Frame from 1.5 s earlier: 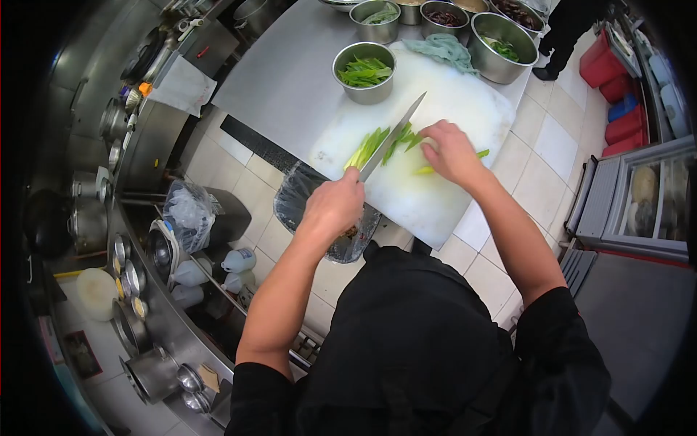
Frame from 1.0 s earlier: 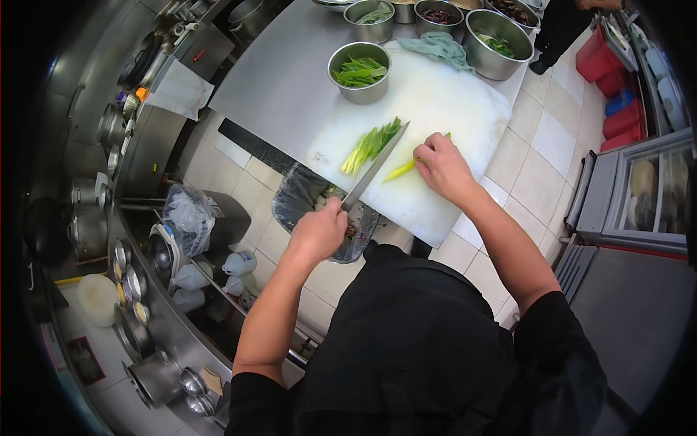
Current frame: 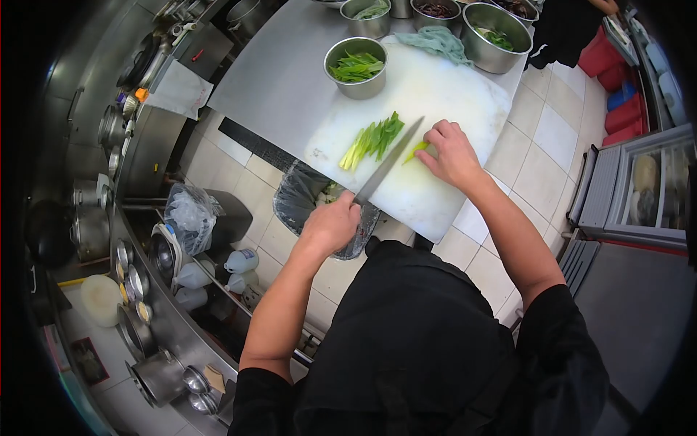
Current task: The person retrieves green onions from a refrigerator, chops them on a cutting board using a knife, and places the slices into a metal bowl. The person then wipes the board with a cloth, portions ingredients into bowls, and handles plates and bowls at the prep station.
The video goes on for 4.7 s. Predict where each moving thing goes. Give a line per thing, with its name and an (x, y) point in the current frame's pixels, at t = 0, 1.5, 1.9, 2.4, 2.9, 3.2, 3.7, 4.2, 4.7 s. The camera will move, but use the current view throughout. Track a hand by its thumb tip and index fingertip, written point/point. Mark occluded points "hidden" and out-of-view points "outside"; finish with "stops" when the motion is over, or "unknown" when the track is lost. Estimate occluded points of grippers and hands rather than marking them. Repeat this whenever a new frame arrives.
yellow-handled chef's knife: (370, 185) (335, 198) (388, 197) (333, 201) (332, 237) (338, 215) (332, 212) (337, 243) (306, 252)
pile of cut green onions: (371, 141) (368, 142) (412, 128) (346, 69) (345, 66) (358, 64) stops
teal wiping cloth: (435, 44) (435, 44) (435, 44) (435, 44) (435, 44) (435, 44) (435, 44) (419, 39) (434, 93)
left hand: (355, 207)/(346, 206) (334, 219)/(330, 222) (387, 211)/(384, 216) (333, 221)/(336, 220) (329, 270)/(328, 265) (331, 256)/(326, 234) (322, 255)/(320, 233) (339, 290)/(331, 267) (319, 297)/(306, 279)
right hand: (426, 150)/(429, 143) (353, 161)/(374, 119) (400, 129)/(403, 112) (328, 55)/(332, 45) (348, 76)/(341, 66) (359, 54)/(356, 44) (407, 63)/(416, 50) (430, 44)/(434, 29) (442, 90)/(449, 70)

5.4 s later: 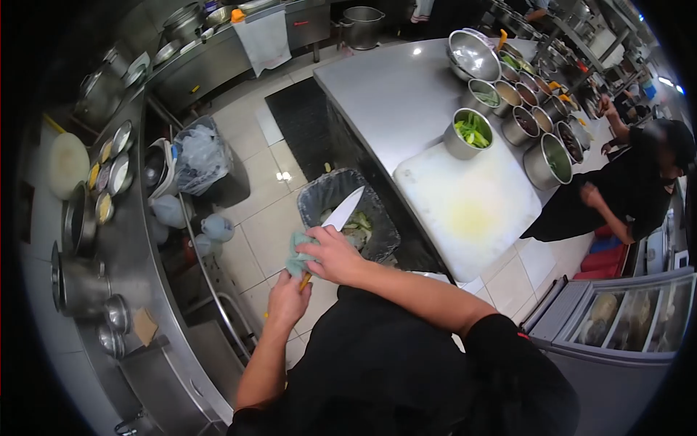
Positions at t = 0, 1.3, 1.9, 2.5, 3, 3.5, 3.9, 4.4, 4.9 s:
yellow-handled chef's knife: (325, 231) (355, 287) (506, 206) (525, 192) stops
steel cup of green onions: (468, 134) (468, 134) (468, 134) (470, 105) (552, 92) (544, 107) stops
teal wiping cloth: (302, 252) (480, 169) (524, 151) stops
left hand: (306, 288)/(303, 267) (324, 316)/(322, 306) (469, 231)/(470, 211) (476, 127)/(467, 122) (557, 106)/(549, 98) (558, 104)/(551, 96) (530, 193)/(518, 200) (530, 230)/(506, 225) (529, 230)/(506, 223)
right hand: (312, 258)/(302, 244) (495, 175)/(501, 162) (620, 212)/(619, 212) (594, 234)/(594, 235) (552, 281)/(549, 291) (557, 262)/(556, 267) (590, 158)/(591, 162) (557, 113)/(555, 107) (567, 108)/(568, 106)

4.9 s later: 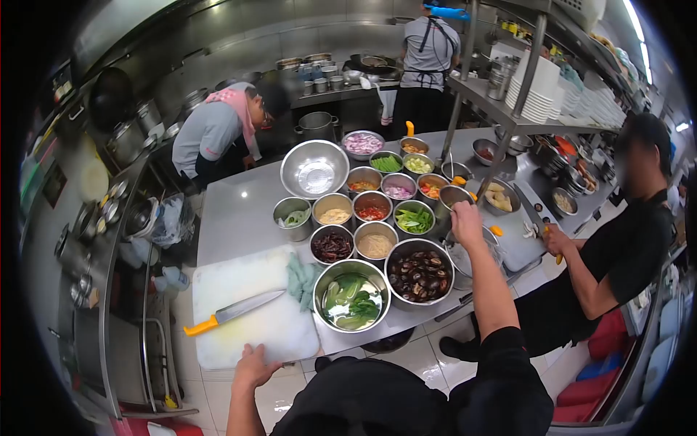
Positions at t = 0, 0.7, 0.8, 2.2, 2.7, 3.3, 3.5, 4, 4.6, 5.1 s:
steel cup of pepper strips: (454, 203) (393, 207) (366, 217) (223, 271) (223, 271) (223, 271) (232, 271) (229, 253) (353, 201) (457, 198)
left hand: (281, 366)/(259, 347) (273, 369)/(260, 349) (269, 370)/(258, 350) (216, 359)/(217, 351) (215, 359)/(216, 350) (215, 359)/(216, 351) (217, 359)/(216, 351) (217, 360)/(217, 352) (218, 356)/(217, 351) (216, 346)/(211, 350)
right hand: (454, 215)/(456, 210) (399, 242)/(395, 239) (374, 253)/(369, 250) (227, 266)/(228, 265) (227, 261)/(229, 256) (227, 260)/(233, 252) (238, 263)/(250, 265) (236, 246)/(249, 249) (372, 201)/(381, 207) (474, 196)/(479, 204)

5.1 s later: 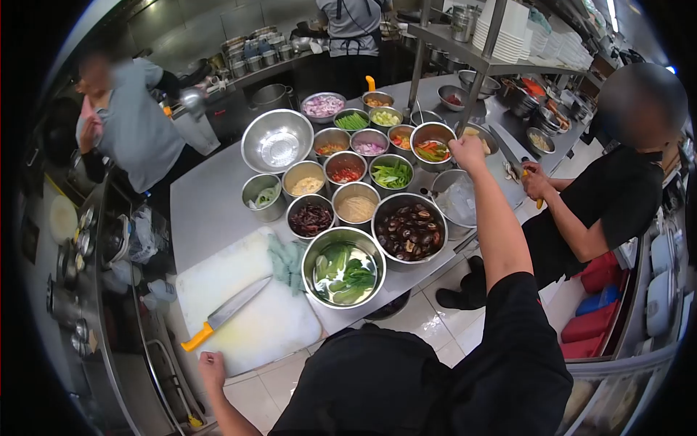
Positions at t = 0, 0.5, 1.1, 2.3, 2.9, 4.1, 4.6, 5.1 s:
steel cup of pepper strips: (433, 146) (431, 164) stops
left hand: (218, 354)/(215, 359) (219, 354)/(215, 360) (219, 352)/(215, 360) (223, 356)/(219, 358) (265, 360)/(258, 336) (287, 356)/(274, 340) (202, 343)/(200, 334) (224, 354)/(195, 340)
right hand: (452, 142)/(458, 149) (445, 151)/(450, 146) (411, 229)/(416, 221) (279, 258)/(280, 256) (314, 277)/(314, 274) (430, 394)/(439, 379) (435, 391)/(441, 383) (429, 389)/(434, 385)

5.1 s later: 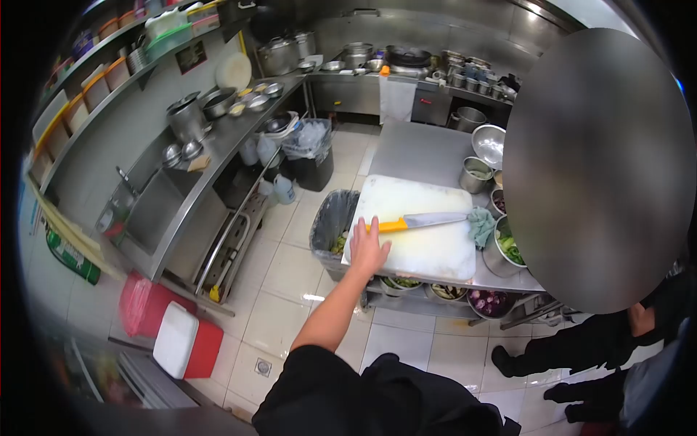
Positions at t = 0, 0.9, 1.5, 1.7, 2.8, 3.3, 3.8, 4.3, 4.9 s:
left hand: (388, 244)/(375, 218) (452, 341)/(457, 311) (506, 403)/(507, 389) (483, 389)/(480, 376) (585, 409)/(581, 402) (601, 388)/(593, 385) (625, 356)/(619, 352) (673, 296)/(671, 290) unknown
right hand: (476, 394)/(477, 396) (466, 432)/outside outside outside outside (594, 426)/(593, 427) (612, 391)/(610, 393) unknown

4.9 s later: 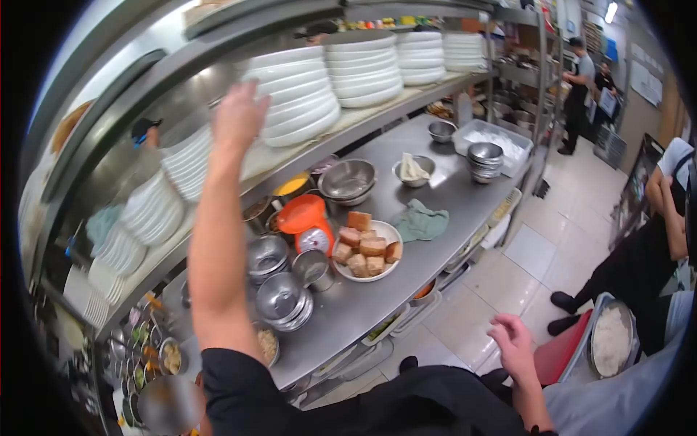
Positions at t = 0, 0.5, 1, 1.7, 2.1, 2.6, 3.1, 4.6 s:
white plate: (283, 57) (289, 53) (269, 53) (433, 174) (412, 180) (402, 171) stops
small steel bowl: (441, 131) (441, 131) (441, 131) (441, 131) (444, 132) (438, 133) (423, 138) outside
left hand: (264, 100)/(254, 81) (279, 64)/(271, 59) (259, 66)/(252, 50) (437, 188)/(431, 175) (420, 194)/(416, 188) (435, 226)/(430, 220) (444, 209)/(421, 203) outside
right hand: (496, 330)/(496, 320) (452, 267)/(455, 262) (436, 165)/(437, 174) (433, 145)/(430, 148) (434, 136)/(434, 130) (437, 134)/(434, 128) (442, 149)/(437, 146) (351, 359)/(337, 360)

